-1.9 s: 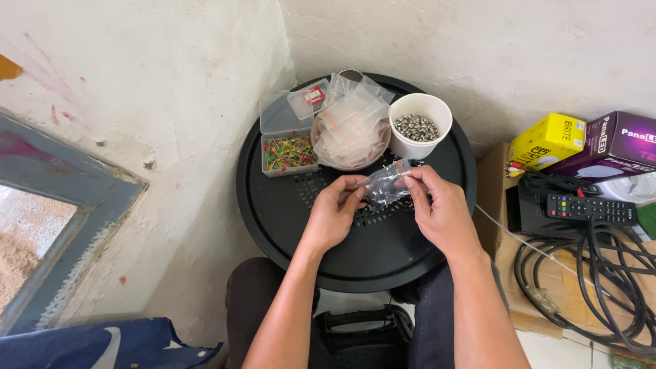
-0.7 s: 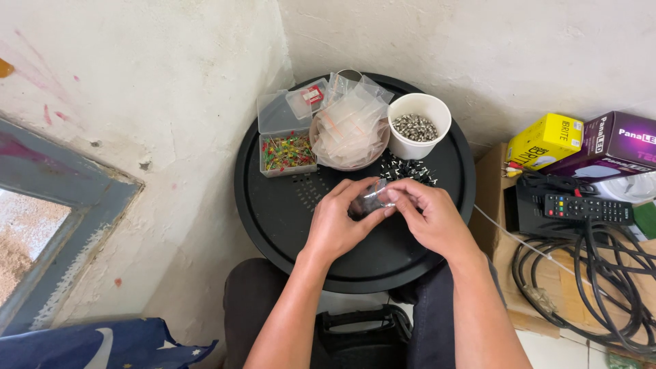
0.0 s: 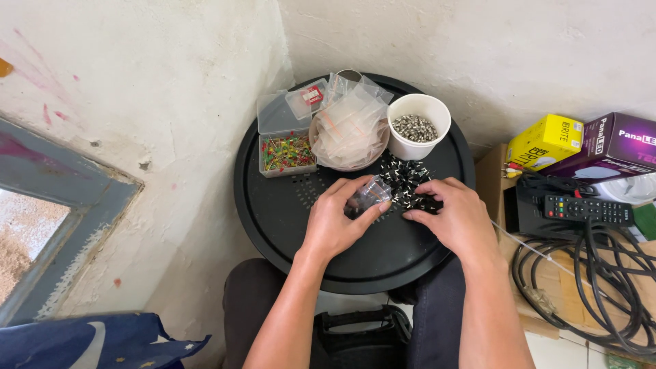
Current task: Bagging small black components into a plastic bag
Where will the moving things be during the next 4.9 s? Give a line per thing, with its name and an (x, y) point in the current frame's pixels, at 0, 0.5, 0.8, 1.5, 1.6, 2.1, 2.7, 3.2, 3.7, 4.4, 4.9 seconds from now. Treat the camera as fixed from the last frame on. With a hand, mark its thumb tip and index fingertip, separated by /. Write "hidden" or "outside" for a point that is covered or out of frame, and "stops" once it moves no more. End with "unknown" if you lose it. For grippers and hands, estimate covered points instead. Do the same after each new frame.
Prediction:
clear zip bag with black components: (369, 195) (370, 195) (372, 197) (373, 199) (373, 200) (386, 189) (384, 185) (377, 198) stops
left hand: (385, 207)/(372, 178) (385, 207)/(372, 177) (388, 210)/(374, 179) (386, 216)/(378, 180) (385, 216)/(379, 180) (366, 194)/(367, 175) (356, 191)/(364, 174) (397, 228)/(383, 170) (385, 209)/(374, 168) (386, 211)/(375, 170) (388, 217)/(378, 173)
right hand: (413, 216)/(416, 194) (412, 201)/(408, 190) (413, 194)/(407, 187) (389, 202)/(381, 200) (389, 201)/(378, 205) (407, 190)/(397, 187) (404, 190)/(396, 185) (399, 192)/(390, 192) (427, 185)/(422, 179) (415, 208)/(409, 192) (416, 190)/(411, 183)

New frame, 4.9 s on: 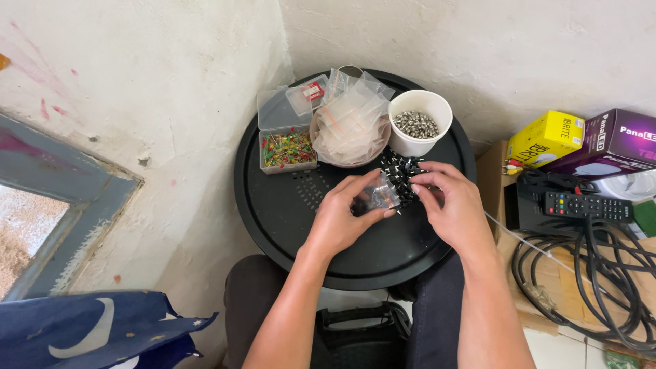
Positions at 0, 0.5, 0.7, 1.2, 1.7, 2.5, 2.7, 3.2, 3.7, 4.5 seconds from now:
clear zip bag with black components: (376, 195) (377, 195) (376, 195) (380, 188) (385, 184) (375, 190) (375, 185) (372, 189) (371, 189) (378, 195)
left hand: (388, 214)/(378, 170) (388, 214)/(381, 172) (387, 213)/(382, 171) (385, 210)/(375, 170) (380, 209)/(372, 171) (386, 206)/(381, 172) (378, 194)/(372, 168) (376, 196)/(370, 173) (376, 196)/(369, 173) (383, 201)/(382, 176)
right hand: (417, 187)/(412, 180) (396, 195)/(393, 191) (392, 197)/(386, 192) (398, 194)/(397, 187) (400, 182)/(400, 182) (386, 195)/(379, 196) (402, 179)/(399, 180) (403, 215)/(405, 203) (399, 212)/(395, 208) (393, 198)/(382, 192)

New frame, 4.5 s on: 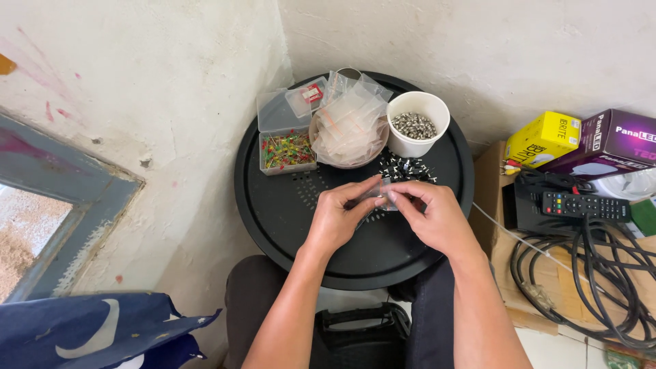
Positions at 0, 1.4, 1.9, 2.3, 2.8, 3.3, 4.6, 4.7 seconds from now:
clear zip bag with black components: (377, 195) (379, 188) (372, 200) (372, 194) (361, 199) (359, 193) (258, 190) (257, 188)
left hand: (382, 201)/(381, 176) (379, 198)/(377, 194) (371, 197)/(374, 181) (361, 188)/(359, 170) (353, 198)/(355, 186) (345, 191)/(346, 182) (242, 197)/(242, 187) (248, 201)/(239, 182)
right hand: (392, 197)/(381, 192) (393, 183)/(385, 178) (385, 189)/(377, 184) (386, 190)/(383, 182) (372, 194)/(366, 181) (378, 189)/(372, 187) (333, 226)/(325, 210) (333, 226)/(323, 210)

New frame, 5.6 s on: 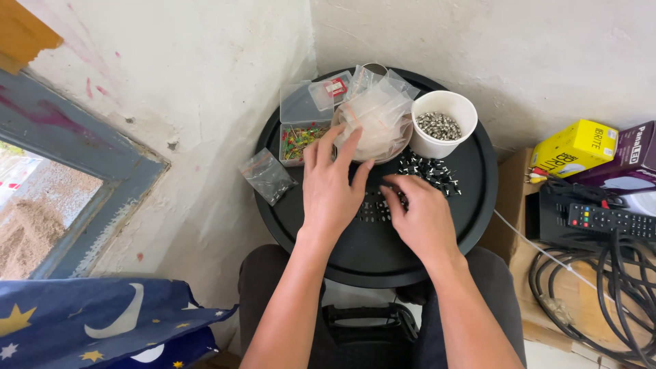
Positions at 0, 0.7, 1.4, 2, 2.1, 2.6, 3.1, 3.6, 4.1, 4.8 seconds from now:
clear zip bag: hidden (369, 127) (379, 181) (401, 208) (398, 207) (388, 200) (390, 203) (375, 194) (374, 192) (379, 195)
left hand: (368, 161)/(356, 131) (359, 146)/(359, 142) (396, 194)/(393, 200) (412, 227)/(405, 180) (409, 229)/(399, 180) (398, 217)/(396, 177) (409, 222)/(395, 176) (395, 199)/(379, 172) (393, 196)/(376, 169) (398, 201)/(383, 173)
right hand: (382, 190)/(383, 178) (409, 180)/(407, 174) (406, 192)/(399, 184) (403, 199)/(400, 194) (406, 200)/(404, 191) (397, 202)/(397, 195) (398, 196)/(389, 195) (448, 175)/(444, 170) (432, 195)/(437, 176) (425, 202)/(432, 185)

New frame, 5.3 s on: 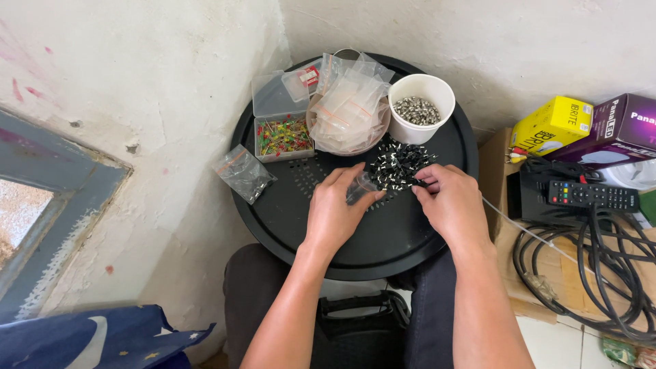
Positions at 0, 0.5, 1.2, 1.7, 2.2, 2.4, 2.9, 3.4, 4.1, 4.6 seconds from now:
clear zip bag: (362, 187) (369, 187) (374, 182) (381, 175) (374, 188) (373, 193) (367, 183) (370, 183) (377, 189) (376, 185)
small black component: (417, 183) (408, 171) hidden hidden hidden hidden hidden hidden hidden hidden
left hand: (381, 192)/(363, 163) (390, 201)/(377, 164) (385, 204)/(377, 161) (364, 195)/(362, 162) (392, 209)/(378, 162) (389, 208)/(382, 167) (386, 194)/(365, 158) (388, 196)/(368, 158) (394, 207)/(382, 161) (393, 209)/(384, 163)
right hand: (416, 191)/(416, 178) (414, 175)/(409, 169) (394, 183)/(387, 179) (402, 177)/(395, 171) (386, 184)/(376, 187) (387, 185)/(376, 191) (423, 187)/(428, 166) (427, 180)/(421, 172) (396, 187)/(386, 179) (394, 185)/(384, 182)

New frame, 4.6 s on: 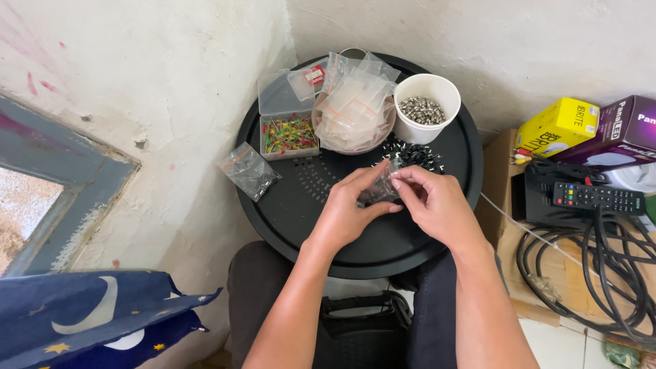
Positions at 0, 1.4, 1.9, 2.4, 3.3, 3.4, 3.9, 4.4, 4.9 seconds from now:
clear zip bag: (380, 183) (377, 184) (377, 184) (376, 184) (377, 183) (379, 184) (379, 183) (389, 173) (388, 169)
small black component: hidden hidden hidden (427, 178) (403, 166) hidden hidden hidden hidden
left hand: (397, 208)/(388, 161) (395, 198)/(378, 154) (394, 198)/(378, 155) (394, 200)/(377, 156) (396, 202)/(380, 157) (397, 205)/(383, 160) (395, 205)/(384, 160) (375, 184)/(371, 168) (372, 184)/(364, 159)
right hand: (399, 184)/(389, 180) (435, 186)/(437, 160) (435, 179)/(431, 165) (435, 184)/(435, 176) (409, 172)/(402, 164) (400, 180)/(392, 173) (395, 188)/(386, 187) (401, 175)/(397, 174) (402, 173)/(399, 172)

